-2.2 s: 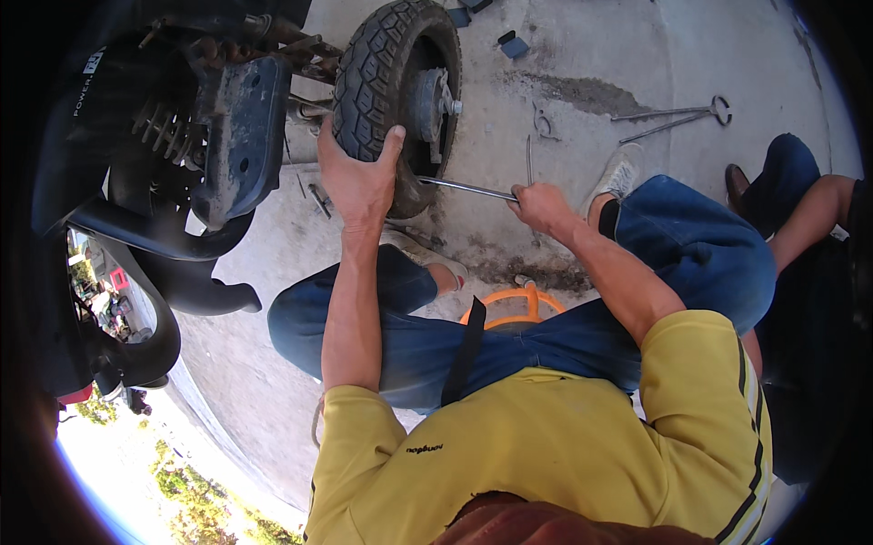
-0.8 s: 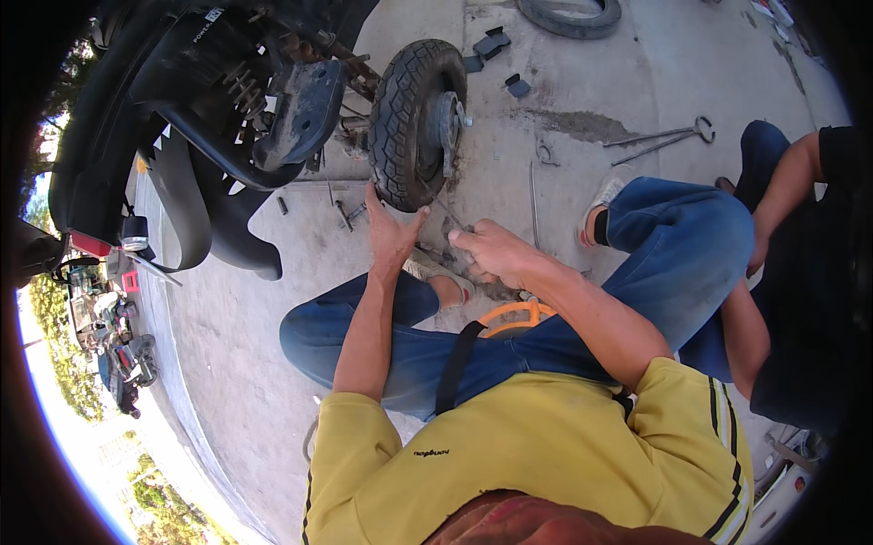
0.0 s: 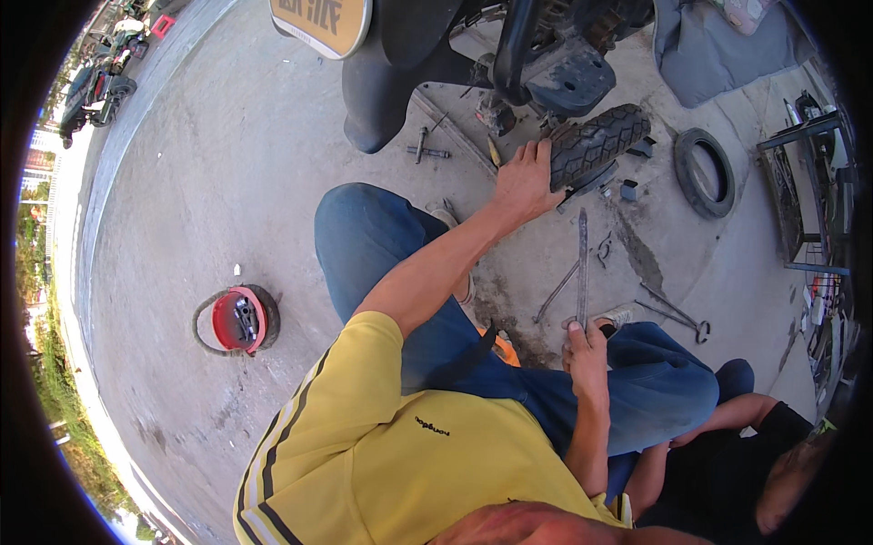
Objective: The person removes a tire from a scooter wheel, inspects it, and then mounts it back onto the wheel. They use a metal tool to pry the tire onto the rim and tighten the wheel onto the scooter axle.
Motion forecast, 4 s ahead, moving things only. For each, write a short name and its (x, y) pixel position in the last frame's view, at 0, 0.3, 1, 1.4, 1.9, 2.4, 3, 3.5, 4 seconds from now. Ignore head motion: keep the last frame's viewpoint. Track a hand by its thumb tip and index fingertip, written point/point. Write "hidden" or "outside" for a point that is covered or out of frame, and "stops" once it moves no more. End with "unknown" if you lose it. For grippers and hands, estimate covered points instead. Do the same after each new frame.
scooter wheel with black treaded tire: (595, 147) (605, 156) (569, 162) (569, 162) (563, 152) (564, 145) stops
flat steel tire lever: (582, 272) (573, 279) (557, 277) (530, 264) stops
small metal tire bead clamp: (603, 251) (603, 251) (603, 251) (603, 251) (602, 249) (604, 250) (624, 238) (623, 219) (632, 185)
left hand: (561, 193)/(544, 147) (573, 202)/(562, 154) (491, 208)/(484, 196) (508, 235)/(496, 207) (550, 202)/(521, 150) (566, 170)/(548, 130) (549, 182)/(526, 137) (568, 173)/(546, 126) (572, 168)/(560, 128)
right hand: (573, 320)/(566, 324) (577, 310)/(573, 307) (553, 304)/(552, 306) (561, 285)/(563, 290) (588, 259)/(604, 260) (591, 254)/(602, 255) (610, 227)/(612, 227) (609, 217)/(611, 213) (611, 178)/(621, 174)

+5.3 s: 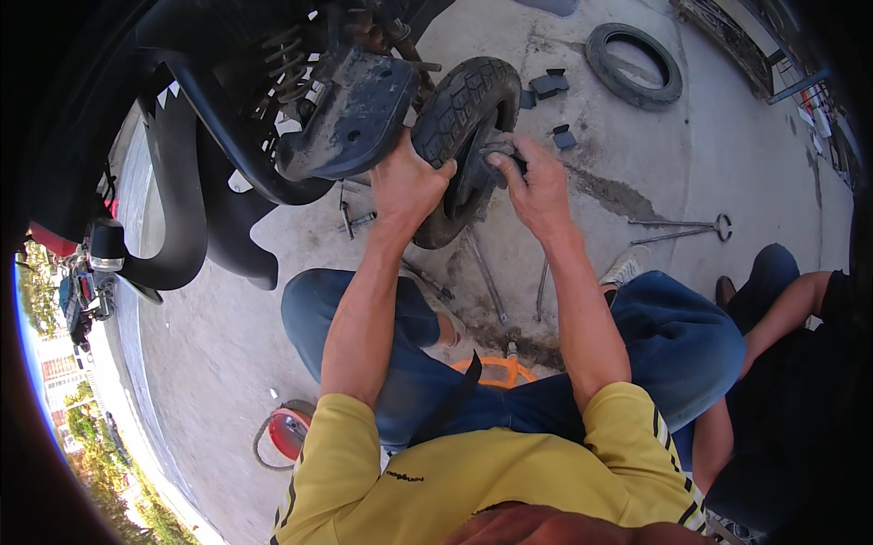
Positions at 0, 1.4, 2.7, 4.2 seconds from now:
curved steel tire lever: (542, 286) (542, 286) (543, 247) (507, 203)
left hand: (449, 165)/(413, 138) (445, 199)/(394, 169) (462, 218)/(394, 179) (450, 213)/(410, 197)
right hand: (496, 157)/(504, 139) (537, 209)/(549, 198) (548, 280)/(555, 266) (530, 215)/(528, 212)

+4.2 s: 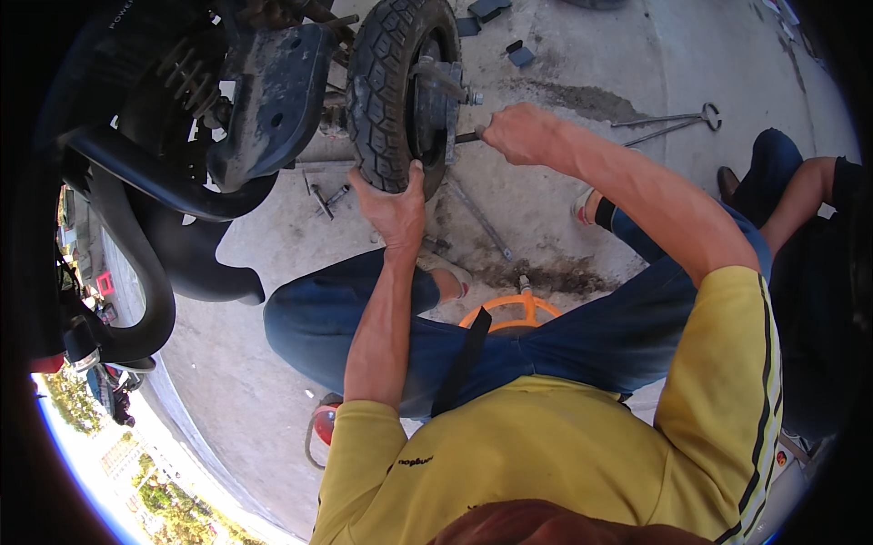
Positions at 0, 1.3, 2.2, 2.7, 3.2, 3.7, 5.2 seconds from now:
curved steel tire lever: (477, 135) (476, 176) (457, 197) (452, 217) (495, 168) (463, 151) (469, 175)
left hand: (416, 161)/(370, 157) (407, 169)/(349, 165) (413, 165)/(353, 161) (412, 157)/(362, 149) (414, 153)/(367, 148) (419, 159)/(376, 155) (410, 161)/(357, 160)
right hand: (505, 141)/(502, 138) (487, 189)/(497, 189) (467, 223)/(475, 236) (461, 247)/(466, 261) (524, 190)/(528, 185) (495, 171)/(495, 169) (487, 188)/(497, 190)

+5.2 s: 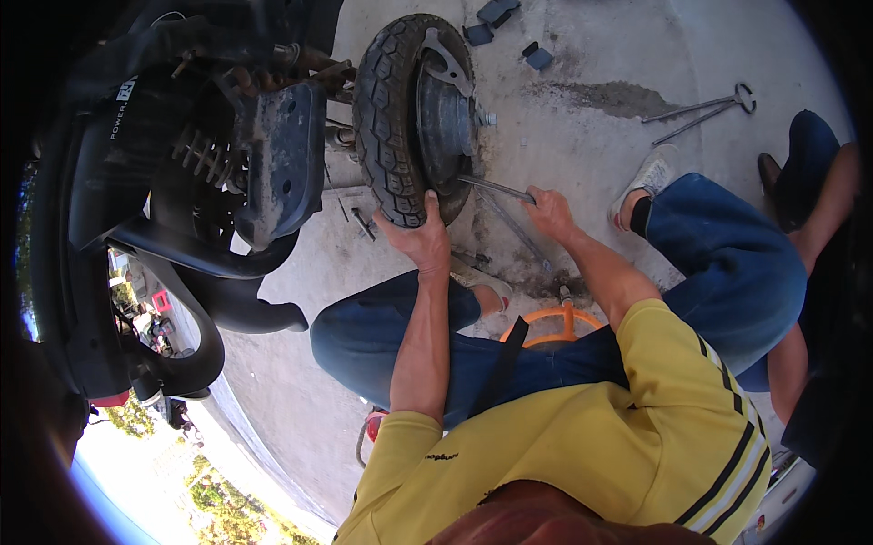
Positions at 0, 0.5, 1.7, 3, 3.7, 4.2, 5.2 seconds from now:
curved steel tire lever: (501, 189) (487, 210) (484, 229) (499, 166) (500, 208) (483, 210) (502, 178)
left hand: (432, 191)/(382, 194) (430, 195)/(380, 195) (436, 184)/(397, 181) (443, 194)/(410, 191) (440, 199)/(380, 204) (433, 170)/(350, 160) (421, 136)/(347, 136)
right hand: (520, 200)/(531, 200) (501, 220)/(508, 218) (494, 263)/(499, 278) (528, 166)/(529, 162) (519, 221)/(529, 222) (499, 231)/(507, 227) (509, 195)/(519, 191)

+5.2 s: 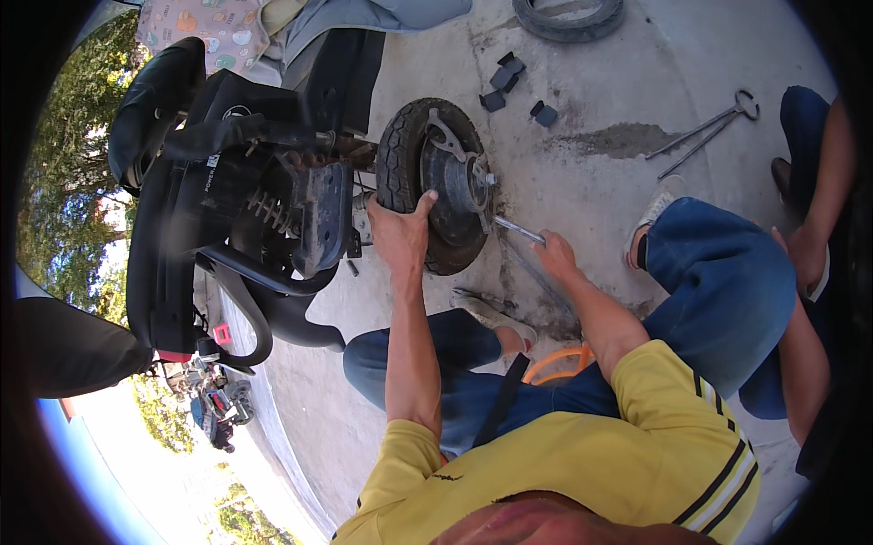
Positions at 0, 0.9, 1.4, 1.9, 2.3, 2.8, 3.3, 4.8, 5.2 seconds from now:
curved steel tire lever: (524, 233) (500, 268) (494, 279) (506, 241) (469, 221) (512, 231) (511, 271) (462, 289) (471, 285)
left hand: (430, 201)/(376, 203) (457, 248)/(410, 246) (452, 237)/(417, 232) (451, 234)/(417, 223) (454, 239)/(419, 227) (453, 237)/(421, 226) (445, 228)/(412, 221) (439, 234)/(407, 227) (439, 220)/(399, 215)
right hand: (530, 247)/(541, 243) (502, 290)/(518, 296) (513, 300)/(520, 319) (535, 250)/(551, 246) (487, 217)/(494, 215) (527, 239)/(536, 231) (527, 292)/(538, 295) (450, 318)/(450, 334) (465, 315)/(477, 336)

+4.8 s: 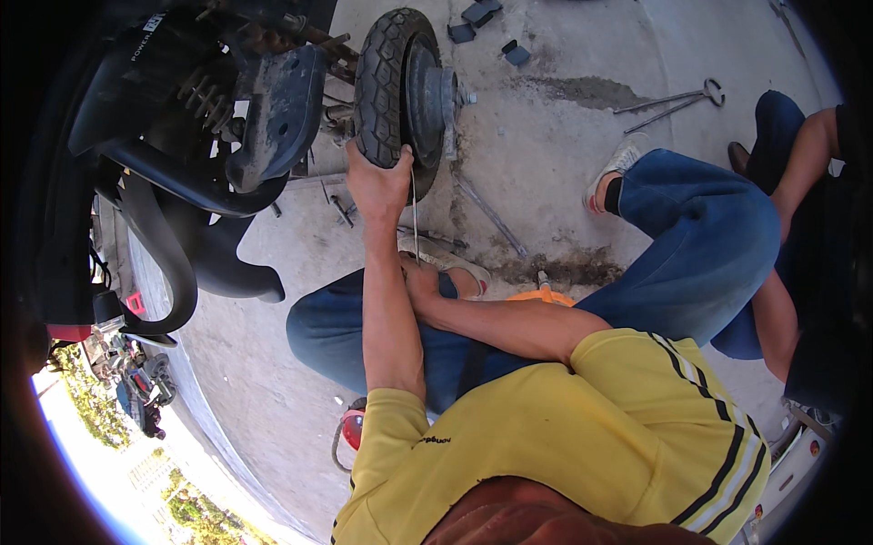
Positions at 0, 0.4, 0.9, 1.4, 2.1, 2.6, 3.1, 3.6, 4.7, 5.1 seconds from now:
scooter wheel with black treaded tire: (402, 99) (401, 101) (402, 103) (399, 91) (396, 79) (401, 83) (398, 100) (404, 96) (401, 99) (381, 110)
curved steel tire lever: (415, 221) (434, 213) (537, 142) (629, 10) hidden (645, 1) (655, 58) (610, 64) (603, 74) (591, 71)
left hand: (408, 149)/(368, 140) (415, 130)/(362, 124) (419, 166)/(364, 161) (415, 150)/(362, 155) (418, 120)/(364, 126) (412, 121)/(357, 123) (406, 155)/(347, 160) (405, 150)/(345, 161) (399, 146)/(344, 143) (425, 191)/(376, 197)
right hand: (401, 254)/(400, 272) (427, 247)/(440, 272) (539, 204)/(524, 208) (606, 75)/(563, 60) (733, 113)/(636, 77) (654, 112)/(627, 132) (672, 140)/(667, 157) (643, 145)/(648, 158) (635, 148)/(644, 158) (622, 141)/(629, 145)

